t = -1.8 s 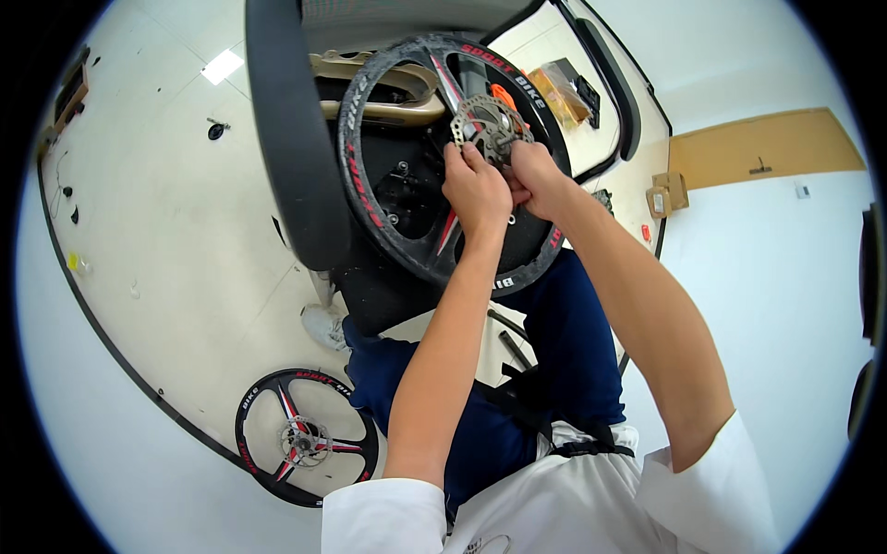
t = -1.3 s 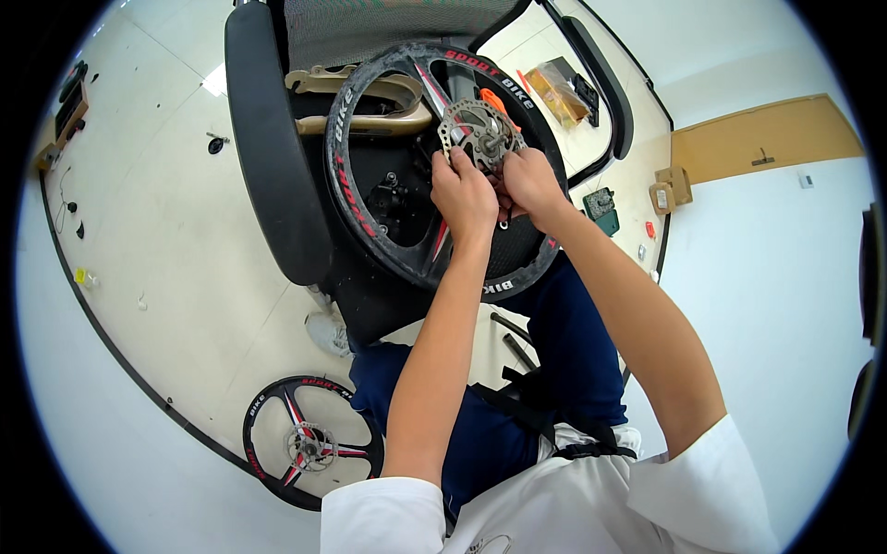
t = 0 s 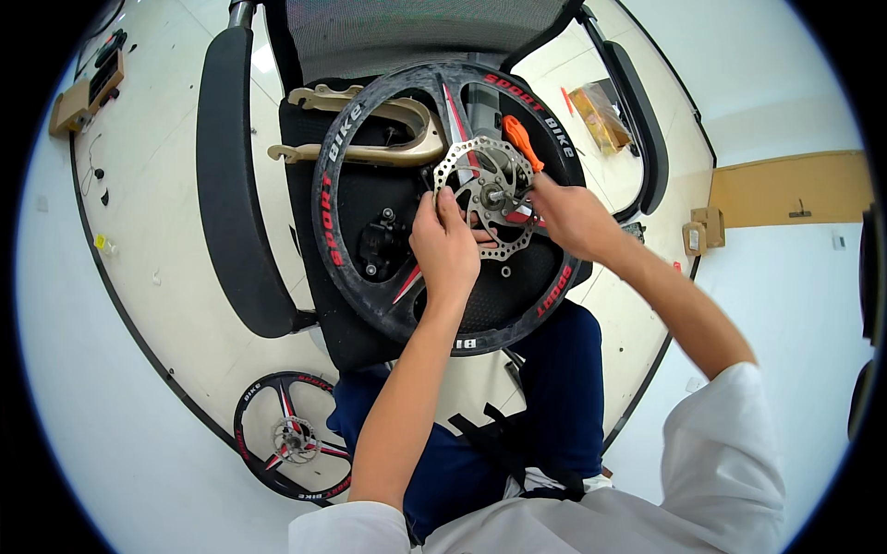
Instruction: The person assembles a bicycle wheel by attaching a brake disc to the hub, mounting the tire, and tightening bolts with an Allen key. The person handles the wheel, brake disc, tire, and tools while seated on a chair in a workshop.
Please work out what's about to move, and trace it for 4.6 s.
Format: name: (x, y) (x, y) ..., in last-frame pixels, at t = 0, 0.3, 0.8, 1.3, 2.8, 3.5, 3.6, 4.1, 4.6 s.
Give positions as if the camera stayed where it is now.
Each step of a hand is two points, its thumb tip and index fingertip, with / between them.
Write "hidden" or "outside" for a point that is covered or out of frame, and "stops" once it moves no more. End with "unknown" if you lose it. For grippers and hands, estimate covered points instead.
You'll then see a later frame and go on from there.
black Allen key: (532, 211) (544, 202) (519, 199) (516, 199) (513, 206) hidden hidden hidden (527, 222)
left hand: (447, 189)/(463, 211) (453, 185)/(468, 201) (454, 175)/(464, 199) (455, 173)/(463, 198) (461, 174)/(462, 195) (457, 178)/(454, 197) stops
right hand: (532, 200)/(543, 199) (548, 191)/(550, 207) (531, 212)/(539, 201) (530, 214)/(538, 201) (516, 206)/(521, 213) (512, 202)/(514, 219) (511, 203)/(512, 219) (505, 213)/(517, 220) (538, 204)/(540, 213)

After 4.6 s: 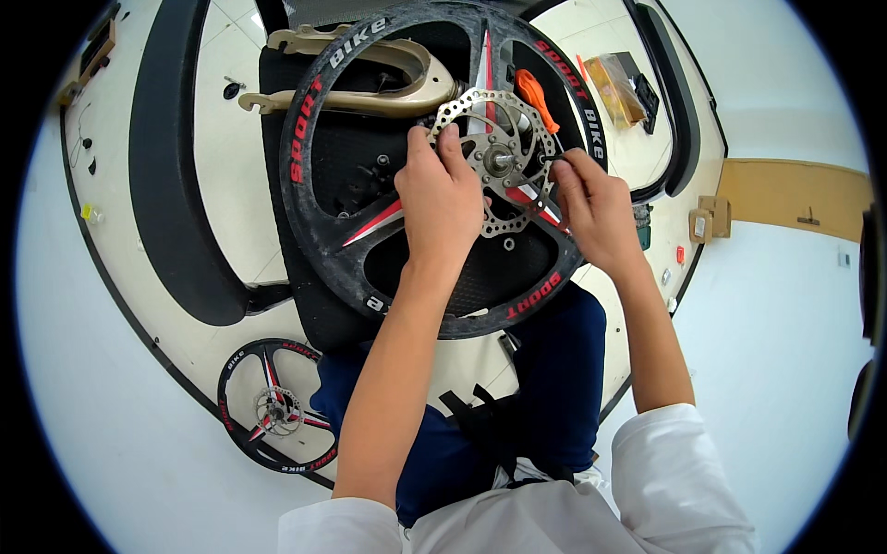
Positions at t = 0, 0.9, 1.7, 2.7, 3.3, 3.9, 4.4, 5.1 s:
black three-spoke wheel with brake disc: (460, 163) (455, 171) (437, 183) (430, 185) (436, 179) (457, 161) (456, 152) (444, 156)
black Allen key: (543, 187) (524, 182) (512, 184) (509, 184) (515, 177) (527, 156) (528, 140) (511, 141)
left hand: (455, 127)/(452, 151) (452, 132)/(450, 155) (440, 145)/(436, 157) (439, 148)/(437, 162) (445, 141)/(440, 156) (460, 131)/(457, 153) (457, 127)/(456, 153) (453, 129)/(451, 155)
right hand: (559, 167)/(559, 178) (527, 171)/(533, 189) (516, 180)/(532, 196) (512, 178)/(527, 190) (517, 176)/(532, 182) (530, 165)/(548, 159) (537, 120)/(542, 133) (515, 146)/(533, 152)

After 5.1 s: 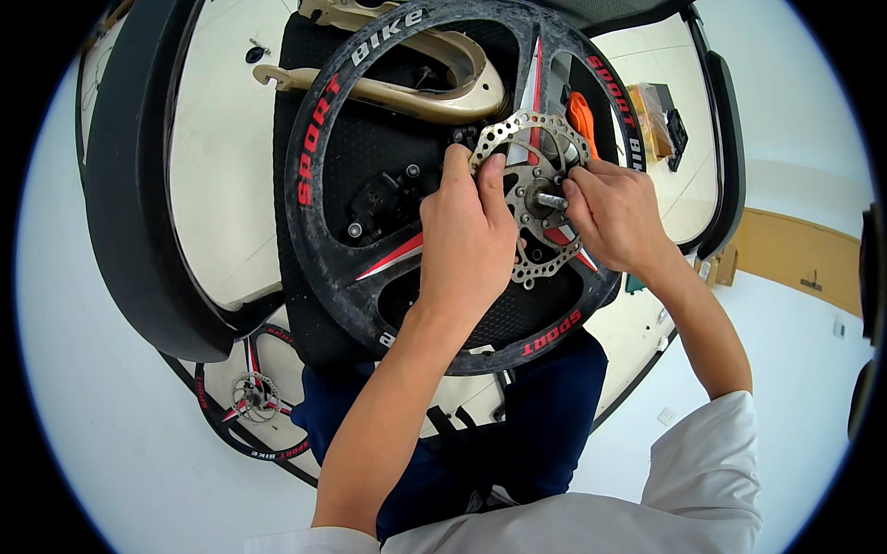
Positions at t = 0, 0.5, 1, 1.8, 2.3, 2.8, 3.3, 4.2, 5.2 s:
black three-spoke wheel with brake disc: (485, 188) (491, 189) (486, 190) (484, 196) (485, 193) (470, 197) (464, 197) (465, 194) (478, 188)
black Allen key: (561, 180) (564, 185) (562, 174) (559, 182) (567, 162) (543, 172) (540, 161) (538, 172) (609, 233)
right hand: (565, 187)/(583, 197) (564, 191)/(589, 195) (569, 179)/(593, 183) (558, 190)/(581, 201) (570, 177)/(593, 164) (552, 189)/(569, 176) (553, 183)/(563, 165) (546, 184)/(566, 170) (629, 136)/(631, 150)

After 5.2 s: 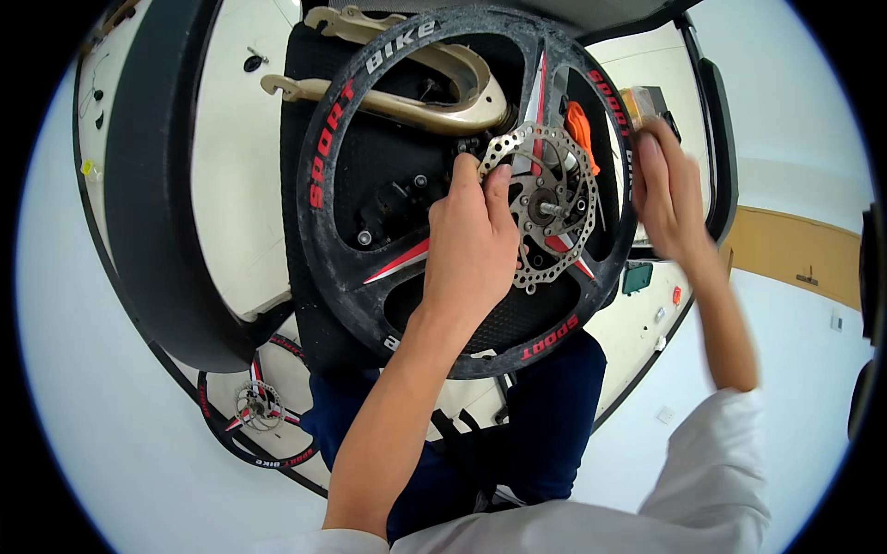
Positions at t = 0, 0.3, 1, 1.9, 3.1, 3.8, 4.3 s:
black three-spoke wheel with brake disc: (488, 194) (515, 196) (517, 210) (500, 210) (492, 225) (516, 215) (488, 223)
black Allen key: (609, 237) (628, 255) (589, 242) (577, 237) (553, 256) (603, 220) (553, 252)
left hand: (506, 169)/(496, 195) (521, 181)/(523, 208) (537, 247)/(543, 238) (523, 246)/(532, 235) (506, 260)/(519, 253) (520, 252)/(535, 240) (504, 259)/(526, 246)
right hand: (627, 146)/(628, 158) (632, 259)/(617, 262) (594, 250)/(590, 246) (575, 245)/(573, 248) (543, 271)/(552, 271) (620, 224)/(628, 215) (552, 257)/(551, 255)

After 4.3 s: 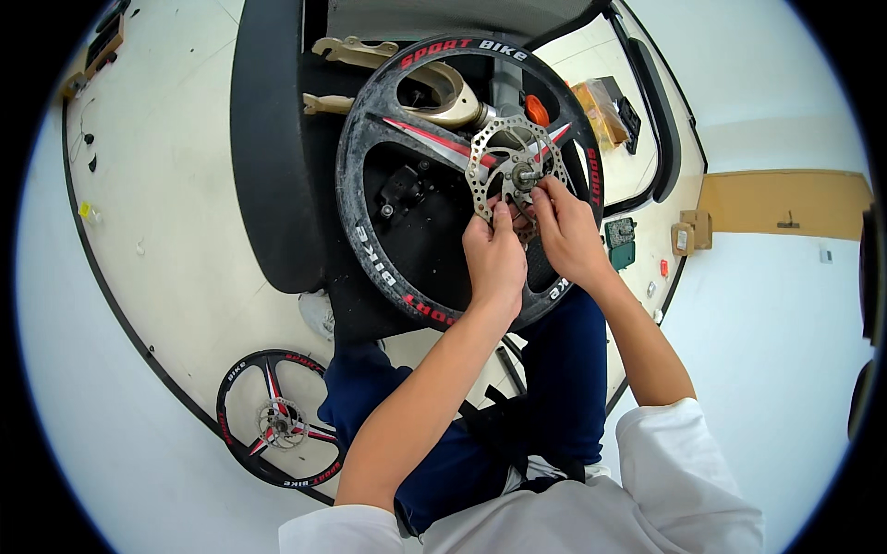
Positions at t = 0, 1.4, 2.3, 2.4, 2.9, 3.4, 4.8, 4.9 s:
black three-spoke wheel with brake disc: (485, 180) (452, 199) (497, 179) (502, 175) (541, 139) (572, 130) hidden hidden
black Allen key: (536, 191) hidden (535, 196) (554, 192) (631, 222) (688, 221) (728, 29) outside
left hand: (502, 203)/(516, 194) (453, 206)/(513, 206) (511, 200)/(532, 198) (516, 197)/(532, 195) (554, 160)/(549, 161) (591, 140)/(571, 154) unknown
right hand: (536, 193)/(536, 195) (507, 201)/(498, 220) (542, 202)/(557, 205) (562, 196)/(574, 209) (632, 222)/(629, 239) (692, 222)/(691, 236) (728, 28)/(727, 29) outside

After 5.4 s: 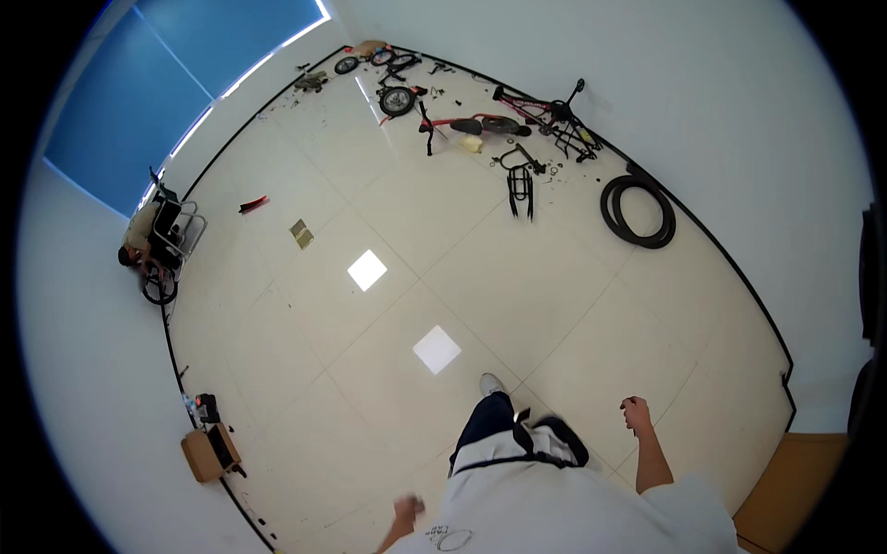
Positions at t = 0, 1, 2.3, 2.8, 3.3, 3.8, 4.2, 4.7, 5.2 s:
black Allen key: (628, 402) (513, 84) (497, 98) (497, 97) (490, 104) (487, 104) (478, 94) (458, 48) hidden
red balance bike: (460, 126) (460, 126) (461, 127) (460, 115) (458, 107) (463, 125) (467, 132) stops
left hand: (411, 484)/(415, 486) (382, 114)/(383, 118) (428, 92)/(427, 94) (430, 78)/(429, 81) (432, 65)/(430, 69) (435, 90)/(433, 92) (423, 83)/(419, 88) (355, 60)/(355, 67) (341, 100)/(340, 104)
right hand: (628, 401)/(625, 407) (511, 84)/(509, 87) (495, 98)/(497, 99) (494, 96)/(496, 98) (489, 102)/(489, 105) (484, 103)/(485, 106) (475, 93)/(476, 97) (454, 48)/(455, 52) (424, 78)/(423, 79)

